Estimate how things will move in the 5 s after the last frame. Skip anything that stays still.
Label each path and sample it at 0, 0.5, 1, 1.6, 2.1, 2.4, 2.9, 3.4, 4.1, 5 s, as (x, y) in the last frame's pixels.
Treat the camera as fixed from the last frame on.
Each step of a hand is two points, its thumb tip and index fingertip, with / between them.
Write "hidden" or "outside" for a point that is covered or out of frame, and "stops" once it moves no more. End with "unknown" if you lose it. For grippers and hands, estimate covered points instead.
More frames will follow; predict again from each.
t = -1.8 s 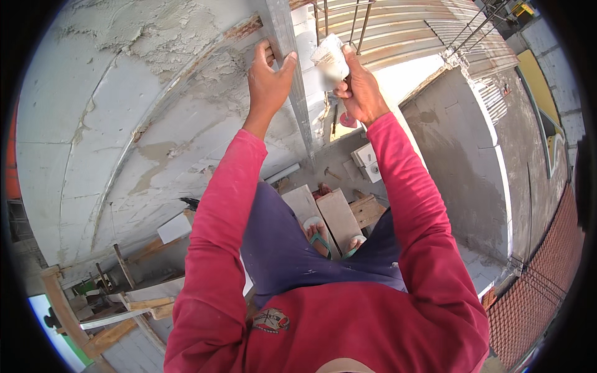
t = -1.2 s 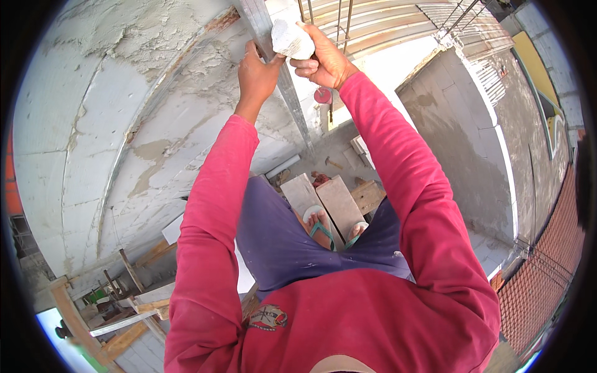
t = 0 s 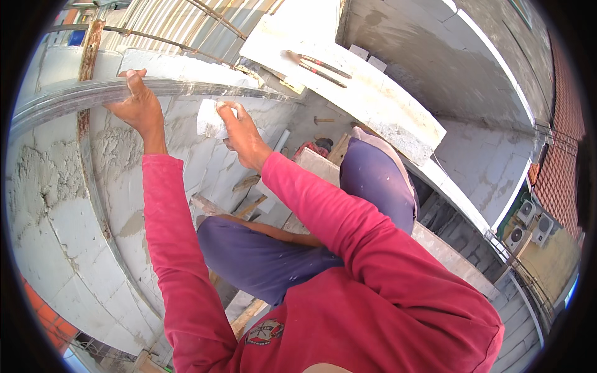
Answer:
white block wound with string and a red plumb bob: (212, 118) (210, 123) (214, 130) (255, 108) (287, 91) (279, 96) (265, 100) (241, 106) (238, 120) (105, 344)
long grey metal channel: (149, 89) (148, 71) (144, 71) (114, 138) (113, 213) (101, 232) (121, 249) (125, 265) (156, 261) (124, 276)
left hand: (135, 69)/(107, 78) (138, 54)/(118, 54) (139, 55)/(137, 52) (110, 113)/(99, 115) (116, 171)/(111, 169) (116, 192)/(107, 193) (138, 213)/(132, 218) (136, 231)/(133, 241) (130, 238)/(127, 249) outside/(150, 347)
right hand: (219, 105)/(220, 108) (219, 109)/(223, 108) (220, 116)/(222, 115) (266, 90)/(255, 102) (288, 71)/(279, 87) (275, 89)/(271, 91) (255, 91)/(255, 96) (229, 99)/(237, 106) (225, 111)/(232, 118) (86, 332)/(112, 345)

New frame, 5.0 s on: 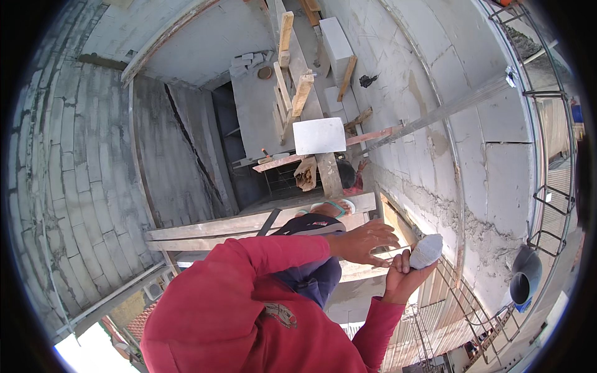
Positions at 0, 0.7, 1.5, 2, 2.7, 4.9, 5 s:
white block wound with string and a red plumb bob: (425, 252) (404, 286) (409, 270) (409, 239) (416, 214) hidden hidden
long metal channel with a red end: (309, 38) (309, 38) (309, 38) (309, 38) (309, 38) (177, 18) outside
left hand: (383, 266)/(399, 244) (318, 188)/(312, 169) (320, 187)/(316, 169) (274, 97)/(255, 94) (192, 39)/(168, 52) unknown
right hand: (437, 254)/(424, 243) (415, 288)/(403, 279) (421, 270)/(408, 262) (426, 238)/(406, 230) (431, 211)/(414, 209) unknown

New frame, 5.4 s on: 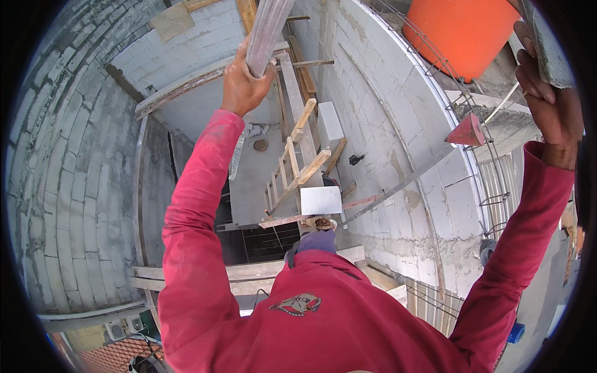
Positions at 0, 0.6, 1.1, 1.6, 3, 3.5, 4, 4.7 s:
white block wound with string and a red plumb bob: hidden (505, 215) (480, 248) (472, 257) (414, 366) (457, 335) (431, 319) (371, 297)
long metal channel with a red end: (259, 56) (199, 6) (291, 6) (344, 32) (468, 239) (465, 259) (458, 301) (422, 268)
left hand: (274, 66)/(254, 39) outside (347, 6)/outside (464, 47)/(442, 5) unknown

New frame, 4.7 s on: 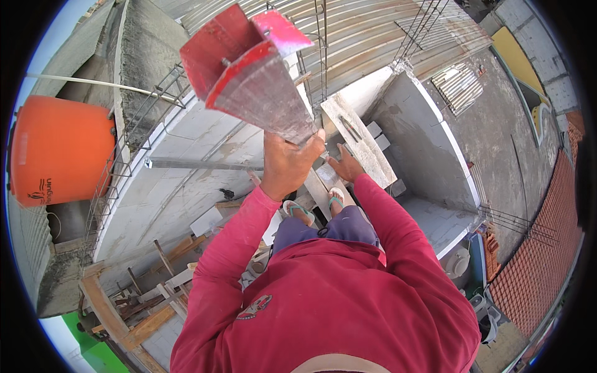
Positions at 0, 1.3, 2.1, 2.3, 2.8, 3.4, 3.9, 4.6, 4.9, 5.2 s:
white block wound with string and a red plumb bob: (327, 174) (372, 223) (369, 219) stops
long metal channel with a red end: (285, 117) (313, 184) (293, 162) (304, 163) (300, 163) (313, 162) (314, 162) (314, 161) (314, 153) (299, 108)
left hand: (323, 143)/(306, 115) (314, 194)/(313, 175) (303, 161)/(292, 154) (312, 165)/(304, 154) (311, 166)/(298, 159) (320, 165)/(306, 156) (323, 164)/(308, 154) (320, 161)/(311, 150) (316, 157)/(309, 146) (307, 116)/(300, 117)
right hand: (328, 160)/(341, 145) (378, 209)/(384, 205) (374, 205)/(378, 204) (374, 204)/(377, 204) (373, 205)/(374, 207) stops

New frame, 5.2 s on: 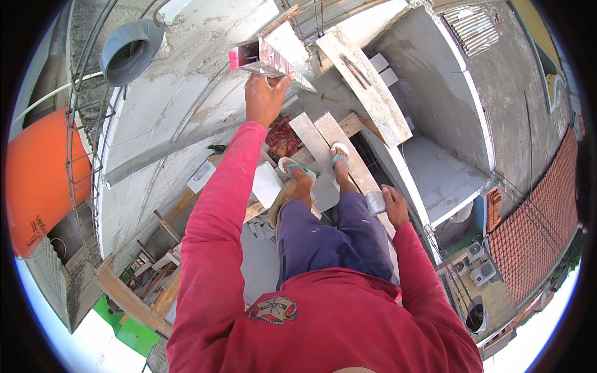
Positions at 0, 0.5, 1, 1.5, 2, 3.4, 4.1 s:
long metal channel with a red end: (278, 65) (260, 25) (267, 20) (272, 19) (280, 17) (292, 5) (285, 7)
left hand: (292, 78)/(281, 79) (263, 13)/(250, 32) (264, 5)/(239, 8) (268, 0)/(238, 2) (282, 0)/outside outside outside
right hand: (385, 189)/(383, 187) (385, 197)/(382, 195) (385, 199)/(381, 197) (385, 200)/(379, 199) (383, 198)/(377, 197) (380, 191)/(375, 190) (380, 188)/(374, 187)

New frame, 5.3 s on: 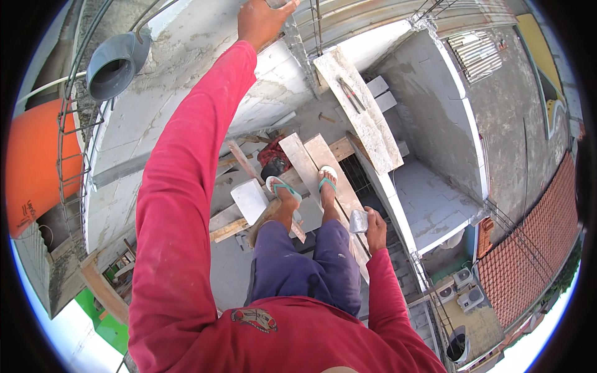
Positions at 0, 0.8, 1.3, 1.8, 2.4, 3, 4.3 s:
white block wound with string and a red plumb bob: (358, 221) (357, 221) (354, 204) (362, 167) (366, 124) (341, 77) (327, 90)
long metal channel with a red end: (293, 33) (278, 18) (286, 23) (285, 31) (270, 28) (279, 56) (250, 64)
left hand: (292, 8)/(277, 8) (285, 13)/(267, 10) (289, 20)/(274, 15) (287, 24)/(274, 14) (284, 34)/(260, 19) (274, 41)/(255, 35) (248, 67)/(243, 59)
right hand: (371, 211)/(365, 210) (370, 211)/(363, 209) (369, 198)/(359, 203) (377, 162)/(365, 171) (381, 119)/(370, 124) (353, 71)/(343, 76) (340, 77)/(325, 78)

